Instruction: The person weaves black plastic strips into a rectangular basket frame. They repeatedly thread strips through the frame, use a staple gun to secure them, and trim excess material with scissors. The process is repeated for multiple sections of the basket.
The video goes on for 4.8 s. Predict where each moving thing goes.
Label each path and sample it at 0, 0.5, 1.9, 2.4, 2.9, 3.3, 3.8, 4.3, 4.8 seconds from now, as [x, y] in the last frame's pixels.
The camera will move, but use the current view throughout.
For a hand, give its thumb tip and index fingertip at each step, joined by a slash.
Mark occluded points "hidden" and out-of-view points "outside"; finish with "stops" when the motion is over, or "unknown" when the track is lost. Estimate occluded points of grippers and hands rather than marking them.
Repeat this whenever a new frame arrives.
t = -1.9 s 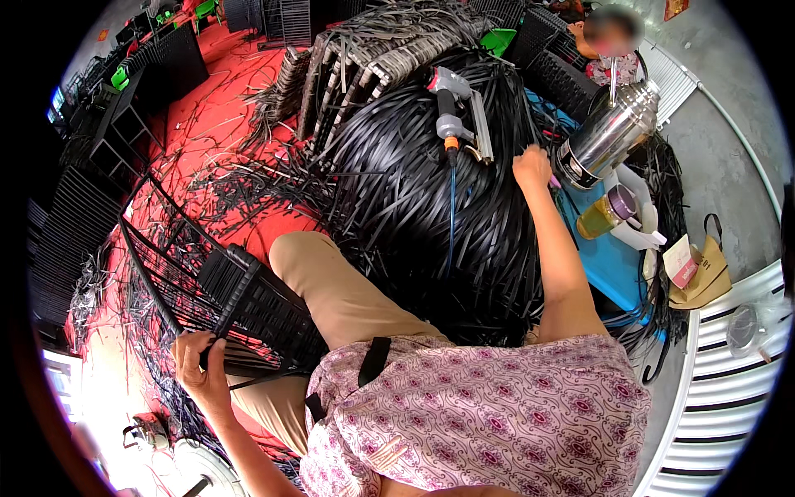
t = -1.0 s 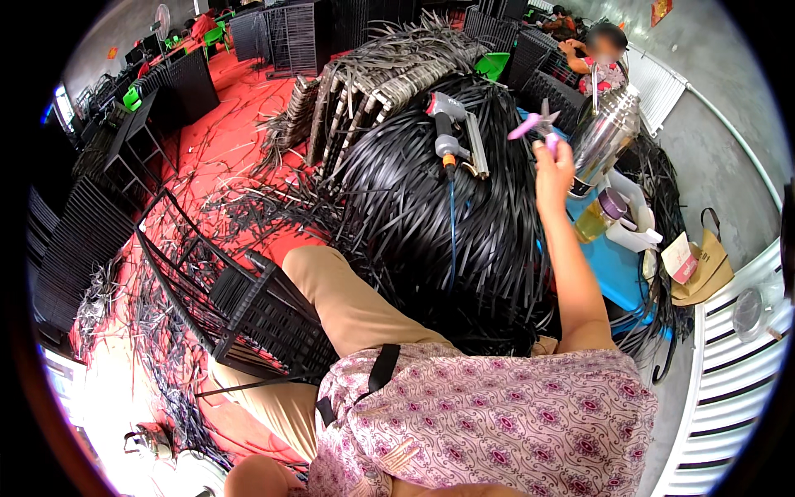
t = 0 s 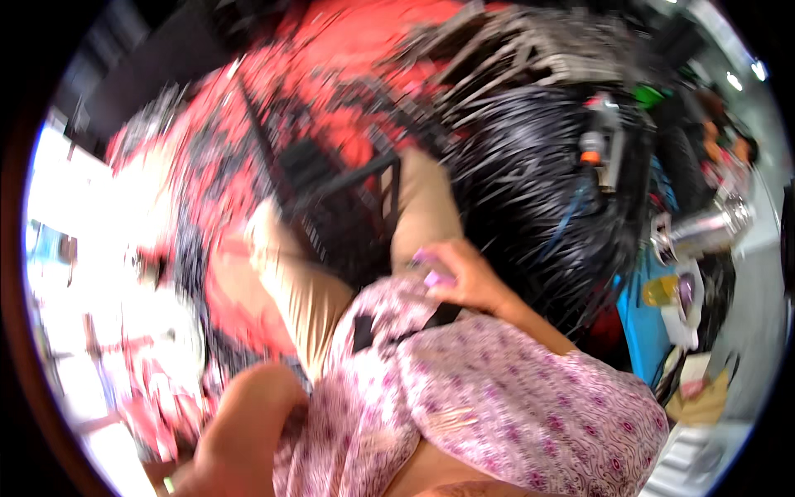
black woven basket frame: [320, 193] [330, 200] [344, 214] [339, 199] [334, 183] [330, 170] [334, 207] [346, 234] [317, 177]
pink-handled scissors: [431, 270] [398, 186] [639, 150] [635, 210] stops
black plastic strip: [292, 253] [292, 253] [292, 253] [305, 246] [319, 240] [261, 228] [311, 117] [304, 122] [296, 128]
right hand: [438, 286]/[431, 245] [417, 202]/[410, 146] [616, 143]/[647, 144] [431, 211]/[424, 198] [360, 273]/[367, 262] [357, 262]/[359, 251] [307, 118]/[303, 121] [301, 83]/[301, 96] [296, 85]/[296, 94]

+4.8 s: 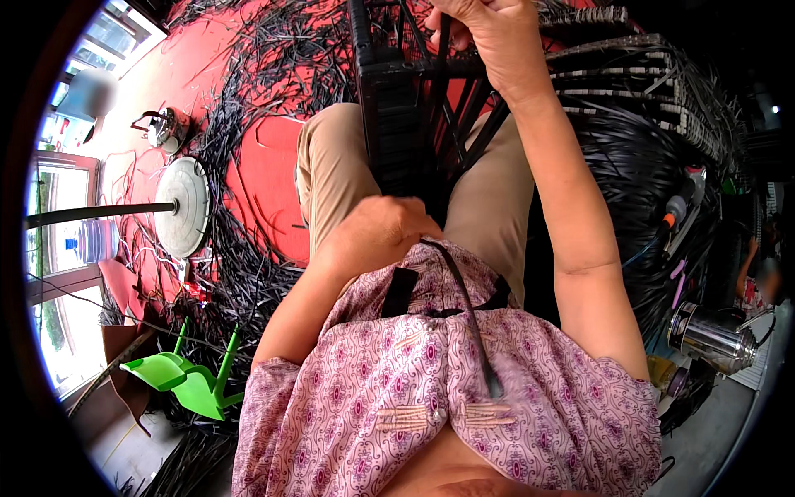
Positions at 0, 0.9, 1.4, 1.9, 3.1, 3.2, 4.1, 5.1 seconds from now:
black woven basket frame: [416, 106] [427, 129] [423, 129] [425, 132] [433, 131] [430, 131] [434, 128] [437, 137]
black plastic strip: [445, 37] [435, 42] [427, 42] [414, 34] [470, 109] [464, 106] [472, 103] [459, 40]
left hand: [419, 227]/[431, 222] [432, 87]/[411, 56] [430, 86]/[410, 55] [423, 78]/[405, 53] [427, 80]/[428, 53] [422, 81]/[423, 54] [422, 87]/[440, 60] [449, 77]/[431, 70]
right hand: outside outside outside outside [425, 152]/[450, 141] [415, 161]/[438, 155] [431, 145]/[446, 138] [541, 54]/[497, 81]

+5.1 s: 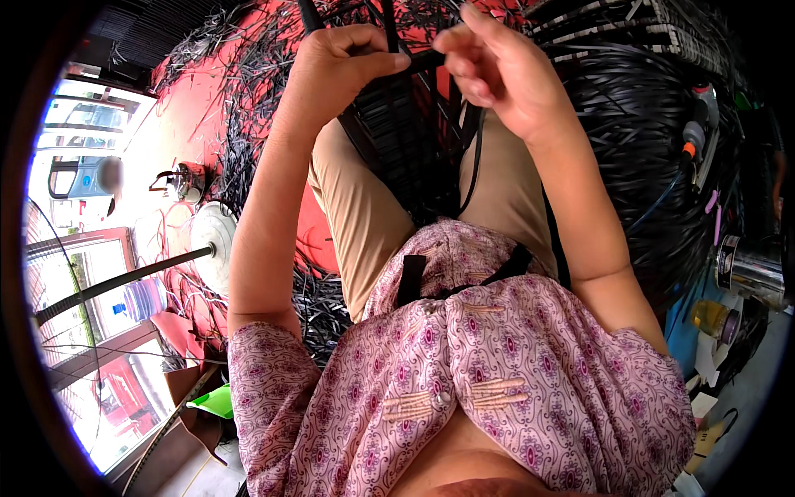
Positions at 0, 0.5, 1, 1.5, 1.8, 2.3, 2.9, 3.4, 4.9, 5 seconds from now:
black woven basket frame: [410, 124] [401, 100] [409, 121] [410, 121] [408, 120] [398, 123] [396, 120] [396, 119] [409, 88] [410, 88]
grey pneumatic staple gun: [701, 130] [701, 130] [697, 117] [744, 162] [684, 194] [446, 166] [438, 156] [439, 152] [716, 113] [711, 115]
black plastic strip: [390, 27] [381, 27] [372, 27] [372, 18] [380, 16] [391, 14] [394, 11] [391, 9] hidden hidden
left hand: [400, 65]/[382, 64] [376, 53]/[356, 59] [382, 56]/[355, 66] [381, 48]/[355, 58] [391, 45]/[365, 50] [401, 49]/[380, 52] [403, 51]/[380, 54] [398, 49]/[372, 57] [372, 75]/[346, 64] [370, 75]/[351, 66]
right hand: [471, 10]/[442, 52] [701, 138]/[713, 138] [687, 100]/[694, 115] [740, 145]/[745, 140] [640, 189]/[668, 171] [470, 196]/[481, 124] [457, 174]/[466, 122] [458, 175]/[468, 120] [689, 94]/[715, 96] [684, 92]/[703, 98]

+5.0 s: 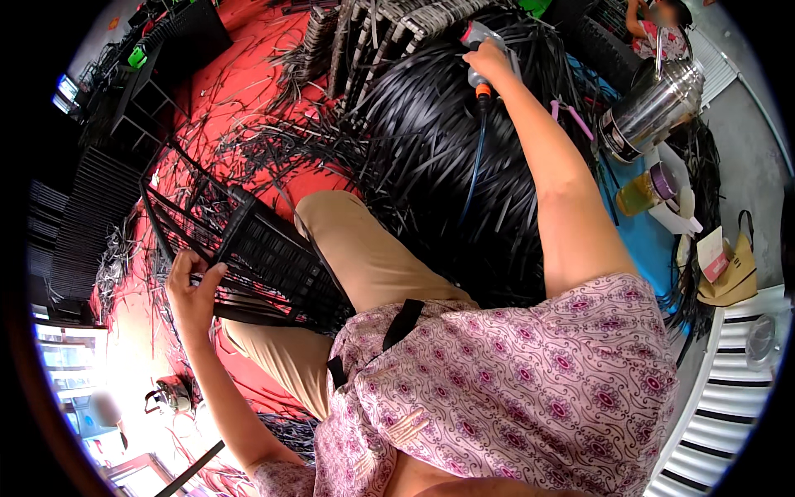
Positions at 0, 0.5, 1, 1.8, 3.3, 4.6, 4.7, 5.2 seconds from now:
black woven basket frame: [255, 248] [255, 283] [212, 262] [212, 262] [260, 273] hidden hidden [276, 256]
pink-handled scissors: [568, 113] [557, 89] [538, 54] [326, 260] [237, 234] [557, 121] stops
grey pneumatic staple gun: [488, 53] [479, 73] stops
black plastic strip: [311, 294] [311, 294] [311, 294] [311, 294] [311, 294] [311, 294] [324, 283] [358, 256]
left hand: [217, 265]/[202, 268] [220, 274]/[213, 268] [324, 282]/[315, 276] [315, 249]/[286, 223] [200, 241]/[201, 237] unknown
right hand: [465, 57]/[486, 42] [529, 96]/[532, 96] [562, 97]/[558, 94] [369, 268]/[304, 220] [269, 218]/[224, 205] [333, 248]/[325, 235] [312, 301]/[311, 295] [335, 307]/[337, 296]

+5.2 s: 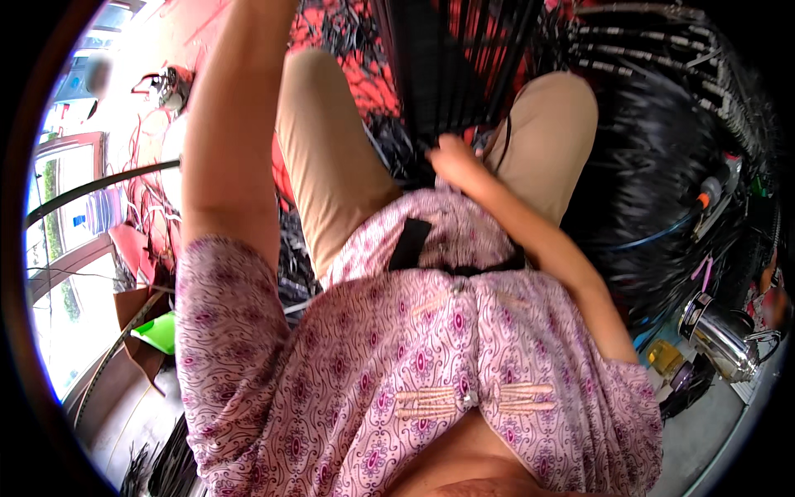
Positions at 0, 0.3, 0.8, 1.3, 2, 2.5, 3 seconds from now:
black woven basket frame: [453, 62] [459, 27] [452, 59] [436, 78] [433, 76] [432, 87] [435, 93]
black plastic strip: [504, 143] [440, 177] [460, 196] outside [413, 1] [411, 10] outside
left hand: outside outside [422, 28]/[411, 1] [409, 37]/outside [418, 34]/outside [426, 31]/outside [430, 22]/[416, 9]
right hand: [428, 150]/[438, 144] [437, 177]/[423, 177] [469, 170]/[421, 129] outside/[429, 1] outside outside outside

